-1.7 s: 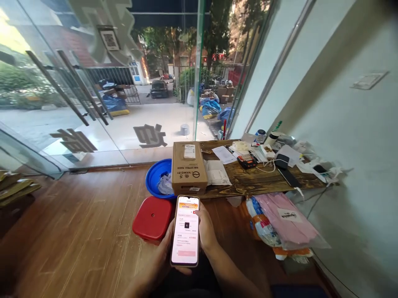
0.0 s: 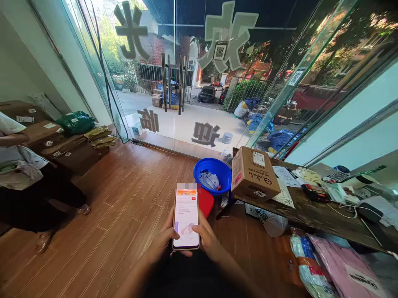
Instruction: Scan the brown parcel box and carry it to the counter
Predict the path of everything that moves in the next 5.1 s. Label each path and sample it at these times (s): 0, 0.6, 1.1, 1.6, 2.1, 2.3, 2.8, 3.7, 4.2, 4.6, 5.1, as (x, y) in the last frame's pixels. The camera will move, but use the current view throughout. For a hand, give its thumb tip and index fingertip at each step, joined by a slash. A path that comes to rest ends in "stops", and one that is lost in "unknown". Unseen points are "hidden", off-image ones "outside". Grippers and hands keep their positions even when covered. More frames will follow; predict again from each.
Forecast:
smartphone: (187, 218) (186, 221) (187, 223) (187, 222) (187, 222) (187, 222) (187, 222) (189, 228) (189, 228) (189, 226) (189, 224)
left hand: (177, 239)/(173, 203) (177, 239)/(173, 206) (179, 243)/(177, 206) (180, 240)/(177, 207) (179, 241)/(176, 207) (179, 242)/(177, 207) (182, 251)/(170, 207) (178, 251)/(177, 209) (178, 251)/(175, 209) (179, 252)/(180, 210) (180, 252)/(181, 209)
right hand: (193, 225)/(185, 206) (194, 227)/(186, 212) (193, 230)/(187, 211) (196, 231)/(186, 213) (188, 230)/(186, 212) (188, 234)/(185, 212) (193, 226)/(186, 212) (200, 212)/(195, 211) (197, 208)/(191, 213) (194, 208)/(188, 210) (193, 206)/(187, 208)

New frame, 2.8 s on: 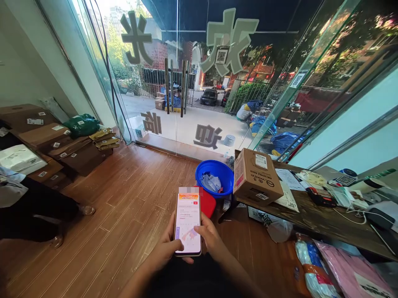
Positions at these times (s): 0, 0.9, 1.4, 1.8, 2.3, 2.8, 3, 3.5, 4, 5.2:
left hand: (182, 250)/(171, 207) (178, 250)/(178, 209) (178, 251)/(176, 209) (180, 251)/(181, 210) (181, 250)/(182, 210) (181, 246)/(171, 207) (178, 246)/(172, 206) (178, 244)/(172, 205) (178, 242)/(171, 204) (178, 246)/(170, 207)
right hand: (193, 226)/(187, 212) (200, 212)/(196, 211) (198, 208)/(192, 213) (195, 207)/(189, 210) (194, 206)/(188, 208) (189, 231)/(185, 209) (186, 225)/(186, 208) (191, 231)/(185, 208) (187, 231)/(183, 207) (190, 236)/(185, 208)

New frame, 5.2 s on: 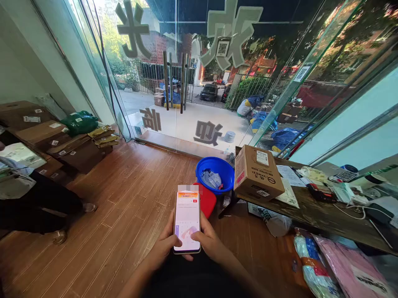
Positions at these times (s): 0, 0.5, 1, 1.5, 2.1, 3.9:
left hand: (179, 246)/(171, 206) (180, 249)/(175, 207) (181, 249)/(175, 206) (182, 249)/(179, 209) (183, 250)/(179, 209) (182, 237)/(171, 206)
right hand: (192, 235)/(186, 207) (199, 205)/(194, 205) (200, 210)/(191, 209) (198, 206)/(193, 204) (195, 204)/(191, 204) (201, 205)/(193, 208)

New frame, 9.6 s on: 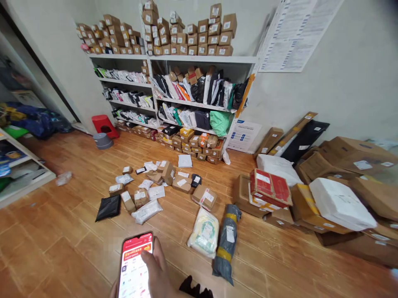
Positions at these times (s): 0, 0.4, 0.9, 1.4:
smartphone: (136, 267) (90, 229) (93, 176) (82, 161)
right hand: (145, 250)/(147, 236) (100, 211)/(108, 209) (96, 161)/(99, 164) (82, 151)/(89, 155)

